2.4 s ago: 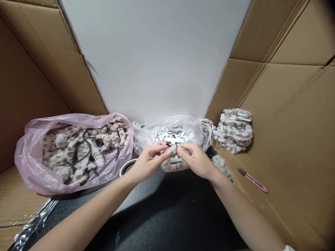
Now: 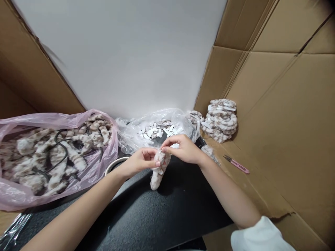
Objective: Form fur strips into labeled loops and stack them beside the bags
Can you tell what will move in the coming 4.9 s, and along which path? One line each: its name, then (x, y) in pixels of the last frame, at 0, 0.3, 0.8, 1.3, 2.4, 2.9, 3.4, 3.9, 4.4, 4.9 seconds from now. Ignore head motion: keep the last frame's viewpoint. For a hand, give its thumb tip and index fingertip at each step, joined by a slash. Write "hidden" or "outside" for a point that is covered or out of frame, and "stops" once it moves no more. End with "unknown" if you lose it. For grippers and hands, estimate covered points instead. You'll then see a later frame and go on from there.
spotted white and brown fur strip: (160, 168) (160, 167) (159, 168) (160, 167) (144, 142) (157, 144) (165, 160) (163, 157) (159, 172) (160, 159)
left hand: (163, 164)/(163, 162) (163, 167)/(165, 160) (164, 166)/(164, 163) (164, 164)/(164, 164) (124, 142)/(128, 136) (137, 148)/(144, 154) (147, 169)/(155, 171) (151, 144)/(144, 160) (158, 151)/(153, 167) (146, 141)/(130, 157)
right hand: (161, 150)/(161, 152) (161, 150)/(161, 152) (161, 160)/(159, 156) (161, 152)/(161, 155) (159, 144)/(160, 140) (178, 122)/(181, 134) (169, 138)/(172, 144) (164, 144)/(165, 147) (159, 142)/(157, 148) (167, 138)/(171, 137)

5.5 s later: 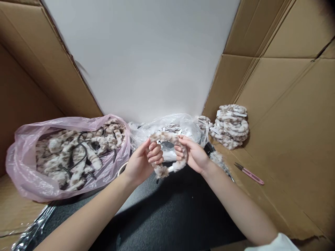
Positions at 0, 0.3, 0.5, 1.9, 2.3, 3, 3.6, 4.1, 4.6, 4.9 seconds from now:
spotted white and brown fur strip: (169, 153) (153, 154) (154, 154) (166, 179) (160, 179) (151, 181) (164, 178) (162, 177) (160, 174) (160, 172)
left hand: (152, 137)/(147, 152) (142, 138)/(144, 143) (145, 139)/(146, 143) (167, 160)/(158, 171) (164, 169)/(165, 173) unknown
right hand: (177, 141)/(179, 139) (159, 165)/(162, 154) (157, 163)/(164, 156) (201, 183)/(197, 180) (179, 171)/(173, 174) (181, 168)/(184, 166) (173, 181)/(176, 175) (170, 186)/(173, 178) (169, 187)/(172, 178) (170, 183)/(174, 177)

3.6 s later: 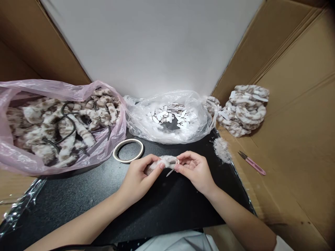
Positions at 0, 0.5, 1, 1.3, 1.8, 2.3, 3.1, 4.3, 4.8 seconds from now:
spotted white and brown fur strip: (164, 163) (161, 161) (158, 157) stops
right hand: (173, 168)/(177, 161) (169, 172)/(173, 163) (168, 171)/(172, 162) (169, 167)/(174, 161) (170, 163)/(175, 159) (170, 164)/(174, 163) (172, 165)/(174, 167) (170, 169)/(176, 176) (166, 169)/(168, 164)

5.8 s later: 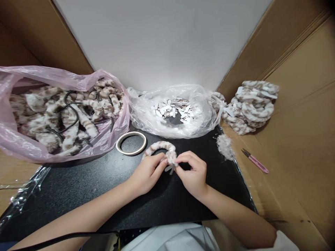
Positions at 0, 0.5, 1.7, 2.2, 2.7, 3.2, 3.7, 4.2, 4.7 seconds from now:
spotted white and brown fur strip: (161, 153) (160, 157) (163, 169) (156, 179) (161, 182) (167, 164) (171, 160) (170, 161) (172, 173)
left hand: (169, 160)/(163, 171) (167, 160)/(167, 166) (171, 172)/(169, 169) (173, 175)/(169, 177) (170, 166)/(166, 164) (153, 138)/(153, 144) (154, 147)/(150, 160) (158, 151)/(159, 162) (169, 158)/(166, 164)
right hand: (175, 161)/(174, 163) (173, 162)/(166, 161) (175, 175)/(169, 179) (173, 179)/(168, 184) (177, 165)/(170, 167) (174, 156)/(177, 166) (186, 143)/(195, 157) (188, 146)/(185, 150) (176, 156)/(178, 160)

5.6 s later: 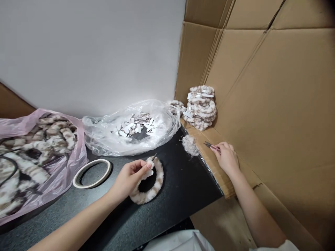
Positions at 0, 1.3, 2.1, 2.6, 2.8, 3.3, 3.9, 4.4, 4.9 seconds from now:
spotted white and brown fur strip: (148, 181) (151, 180) (152, 183) (149, 182) (146, 180) (148, 180) (161, 167) (175, 149) (184, 146)
pink thread snips: (216, 149) (168, 164) (170, 162) (157, 163) (159, 166) (160, 164) (171, 161) (183, 153) (191, 150)
left hand: (154, 164)/(149, 172) (158, 173)/(161, 172) (156, 175)/(159, 175) (152, 171)/(153, 180) (151, 169)/(154, 175) (155, 169)/(155, 179) (165, 161)/(163, 172) (176, 150)/(173, 159) (184, 149)/(180, 157)
right hand: (212, 148)/(213, 149) (152, 175)/(156, 170) (155, 168)/(156, 171) (161, 162)/(164, 175) (160, 164)/(165, 175) (158, 166)/(165, 177) (170, 159)/(172, 172) (182, 151)/(182, 166) (190, 148)/(185, 161)

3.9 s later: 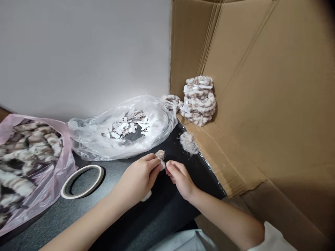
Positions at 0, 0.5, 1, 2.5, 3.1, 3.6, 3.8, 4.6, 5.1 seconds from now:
spotted white and brown fur strip: (156, 171) (172, 150) (182, 145) (146, 176) (125, 186) (110, 184) (98, 179) (104, 195) (102, 186)
pink thread snips: (166, 165) (179, 155) (188, 151) (222, 144) stops
left hand: (161, 165)/(159, 176) (173, 151)/(170, 161) (181, 149)/(178, 158) (141, 157)/(143, 162) (115, 172)/(123, 169) (96, 171)/(104, 168) (80, 166)/(87, 164) (107, 192)/(103, 181) (98, 176)/(122, 128)
right hand: (166, 162)/(170, 176) (179, 152)/(180, 167) (188, 147)/(183, 161) (195, 128)/(192, 129) (183, 126)/(179, 127) (166, 131)/(163, 135) (141, 155)/(140, 156) outside (94, 108)/(96, 109)

